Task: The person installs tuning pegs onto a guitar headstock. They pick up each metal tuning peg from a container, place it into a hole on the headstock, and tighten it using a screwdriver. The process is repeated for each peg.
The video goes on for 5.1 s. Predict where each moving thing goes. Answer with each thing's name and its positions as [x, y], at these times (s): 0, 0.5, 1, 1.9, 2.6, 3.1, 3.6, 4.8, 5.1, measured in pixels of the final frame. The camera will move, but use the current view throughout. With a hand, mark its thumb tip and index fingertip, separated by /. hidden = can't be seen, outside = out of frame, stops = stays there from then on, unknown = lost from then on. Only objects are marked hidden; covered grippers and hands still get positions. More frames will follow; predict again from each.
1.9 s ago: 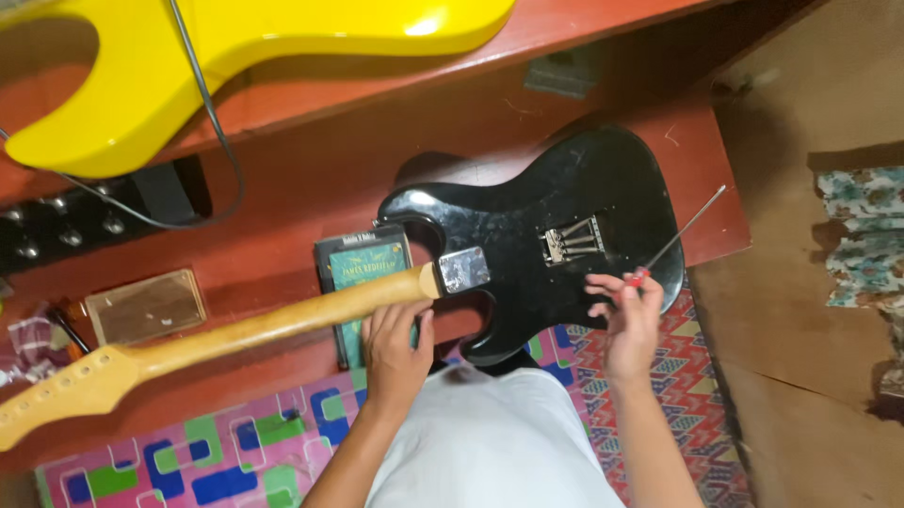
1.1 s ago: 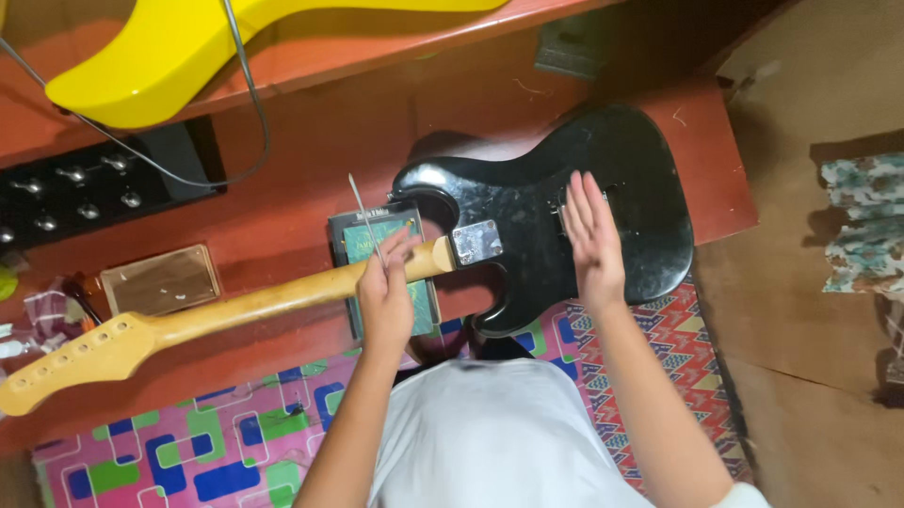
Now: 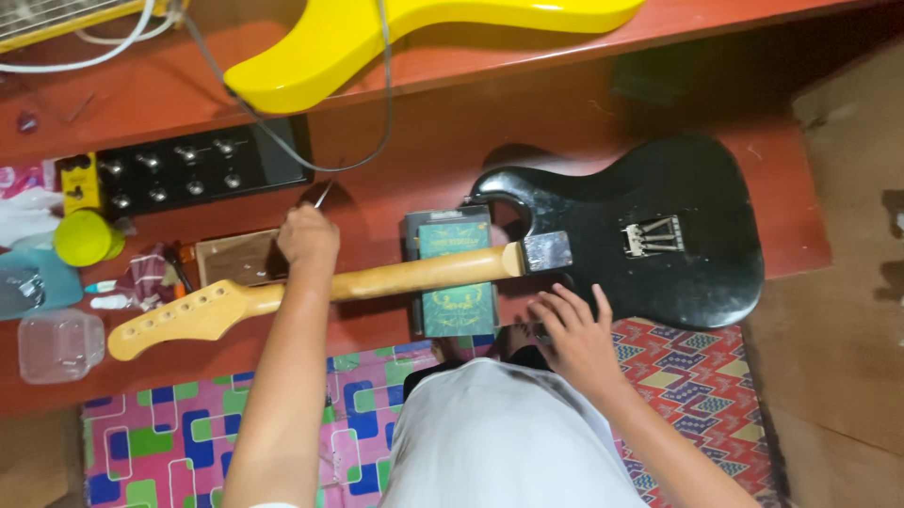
chrome tuning peg: hidden hidden hidden hidden hidden hidden hidden [177, 286] [201, 278]
left hand: [325, 226]/[313, 221] [333, 217]/[311, 206] [388, 236]/[367, 222] [393, 329]/[394, 280] [88, 415]/[94, 386] outside outside [154, 279]/[164, 274] [169, 277]/[181, 275]
right hand: [539, 343]/[532, 305] [659, 276]/[674, 233] [660, 254]/[653, 230] [442, 363]/[434, 358] [67, 422]/[71, 415] outside [44, 269]/[44, 274] [177, 304]/[163, 293] [198, 296]/[200, 284]

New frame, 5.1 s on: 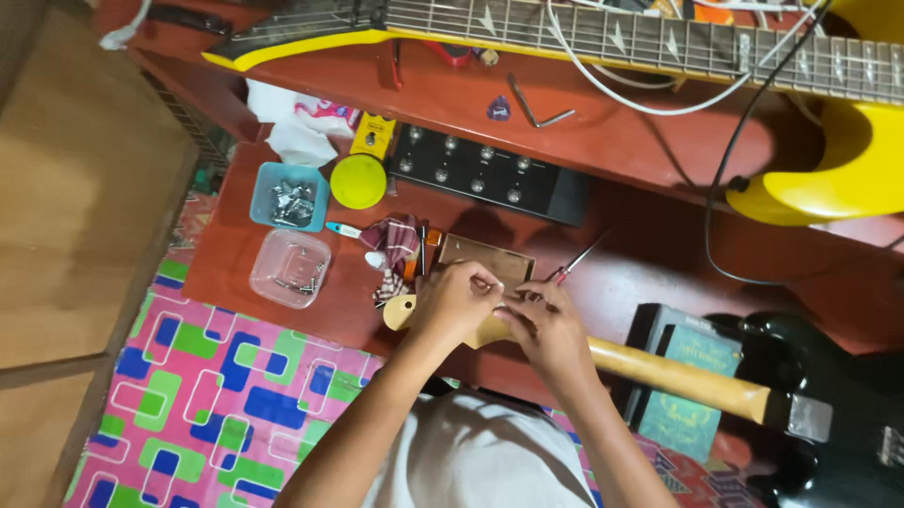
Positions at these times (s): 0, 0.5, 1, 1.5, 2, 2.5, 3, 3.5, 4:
left hand: [503, 291]/[498, 288] [445, 293]/[450, 279] [228, 214]/[247, 204] [225, 212]/[234, 210] [224, 210]/[235, 210] [232, 220]/[244, 205] [474, 309]/[483, 287] [496, 311]/[508, 292] [498, 308]/[507, 294]
right hand: [500, 313]/[505, 302] [516, 327]/[524, 299] [292, 233]/[303, 227] [311, 196]/[310, 201] [319, 199]/[313, 206] [291, 260]/[287, 246] [520, 319]/[523, 312] [509, 316]/[509, 312] [506, 314]/[509, 309]

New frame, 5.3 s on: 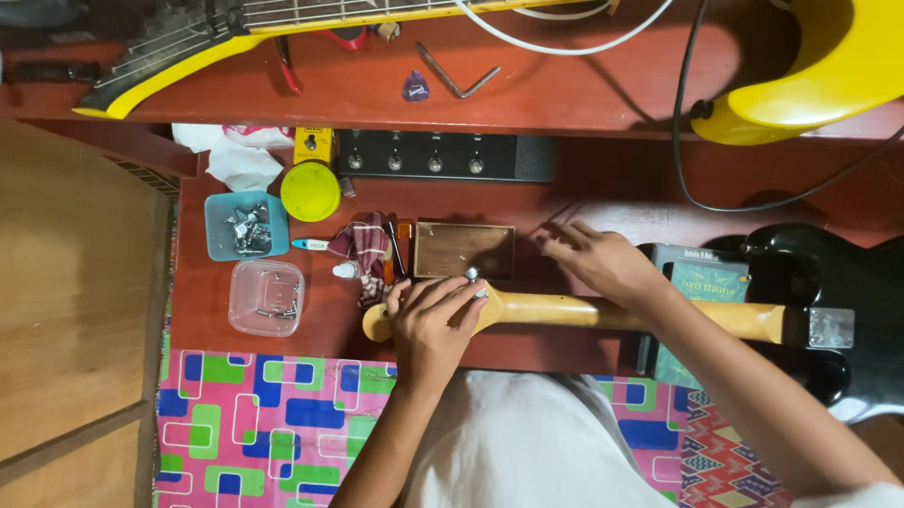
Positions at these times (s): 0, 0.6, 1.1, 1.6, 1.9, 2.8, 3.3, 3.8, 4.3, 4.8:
red-handled screwdriver: [559, 222] [568, 293] [560, 291] [547, 298] [537, 305] [515, 297] [512, 279] [515, 296] [514, 289] [515, 277]
left hand: [483, 299]/[482, 286] [486, 299]/[486, 286] [485, 301]/[484, 287] [485, 302]/[484, 287] [519, 337]/[516, 301] [534, 320]/[543, 294] [519, 310]/[515, 271] [528, 320]/[533, 278] [533, 310]/[535, 296] [523, 321]/[515, 276]
right hand: [559, 257]/[541, 244] [600, 293]/[599, 279] [592, 292]/[589, 281] [527, 306]/[558, 294] [518, 305]/[543, 310] [516, 307]/[526, 299] [558, 306]/[536, 313] [518, 335]/[536, 328] [521, 323]/[539, 308] [518, 310]/[538, 299]

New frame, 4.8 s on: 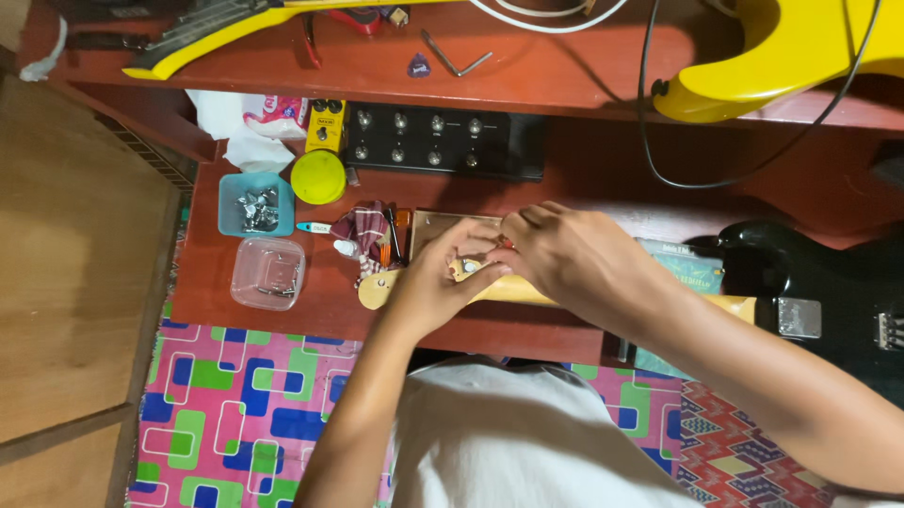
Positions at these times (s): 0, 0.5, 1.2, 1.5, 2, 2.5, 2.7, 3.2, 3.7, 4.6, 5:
red-handled screwdriver: [504, 246] [509, 254] [473, 255] [464, 265] [484, 278] [465, 266] [483, 247] [477, 229] [465, 237] [288, 259] [217, 244]
chrome tuning peg: hidden hidden hidden [263, 215] [209, 203] [431, 284] [454, 279] [464, 266] [454, 266] stops
left hand: [507, 270]/[502, 233] [497, 268]/[507, 262] [219, 201]/[233, 185] [257, 219]/[263, 210] [227, 199]/[240, 199] [408, 294]/[417, 292] [444, 292]/[442, 293] [463, 279]/[449, 271] [457, 276]/[447, 268] [319, 301]/[340, 280] [193, 261]/[201, 262]
right hand: [503, 256]/[521, 248] [494, 261]/[531, 253] [452, 247]/[471, 250] [454, 252]/[470, 274] [490, 284]/[499, 271] [430, 284]/[430, 288] [461, 268]/[458, 266] [462, 261]/[458, 259] [459, 257]/[460, 255] [261, 259]/[255, 260] [270, 197]/[269, 199]

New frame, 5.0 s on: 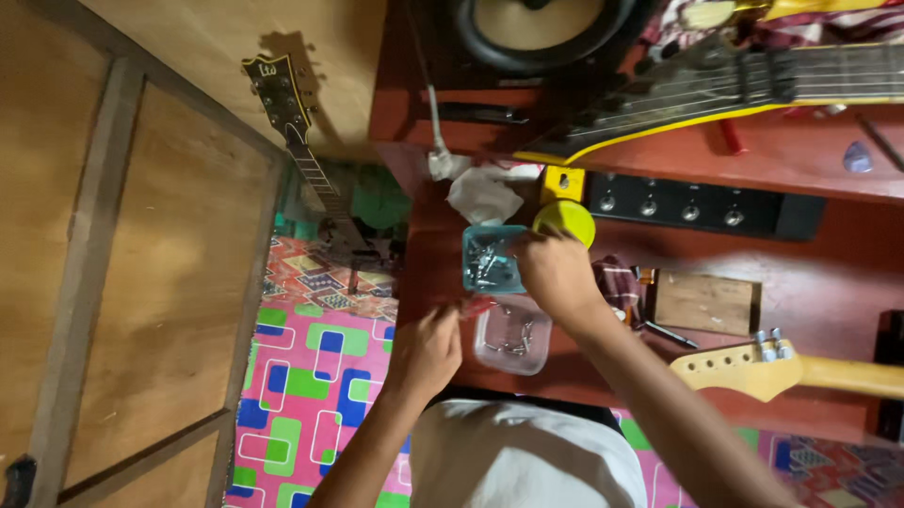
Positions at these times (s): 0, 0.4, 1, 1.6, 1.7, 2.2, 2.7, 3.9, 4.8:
red-handled screwdriver: [476, 306] [470, 299] [472, 295] [606, 359] [665, 362] [820, 425] [825, 383] [784, 357] [795, 361]
left hand: [455, 326]/[457, 325] [449, 308]/[462, 298] [448, 300]/[464, 295] [649, 384]/[654, 384] [703, 397]/[709, 400] [866, 439]/[864, 433] [811, 383]/[821, 370] [764, 364]/[781, 354] [770, 375]/[792, 356]
right hand: [526, 254]/[521, 254] [512, 255]/[507, 263] [499, 249]/[495, 256] [643, 390]/[640, 384] [686, 399]/[683, 393] [818, 430]/[812, 424] [826, 391]/[828, 395] [779, 372]/[803, 380] [799, 367]/[813, 385]

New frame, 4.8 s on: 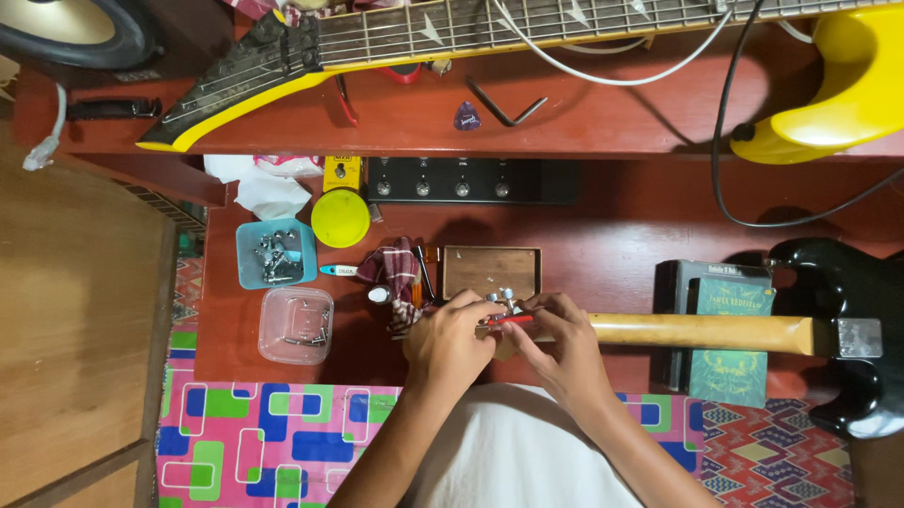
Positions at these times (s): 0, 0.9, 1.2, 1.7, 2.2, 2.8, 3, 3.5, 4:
red-handled screwdriver: [506, 322] [584, 332] [580, 330] [566, 326] [549, 317] [542, 315] [541, 311] [554, 335] [556, 319]
left hand: [485, 338]/[502, 317] [501, 316]/[504, 311] [503, 316]/[504, 311] [502, 321]/[510, 293] [569, 327]/[580, 305] [561, 335]/[566, 294] [549, 316]/[560, 292] [566, 356]/[562, 357] [549, 330]/[557, 319]
right hand: [506, 327]/[529, 343] [619, 343]/[617, 327] [610, 341]/[604, 327] [548, 326]/[559, 302] [560, 334]/[549, 320] [533, 324]/[579, 290] [536, 333]/[560, 265] [548, 334]/[569, 338] [539, 335]/[572, 320]

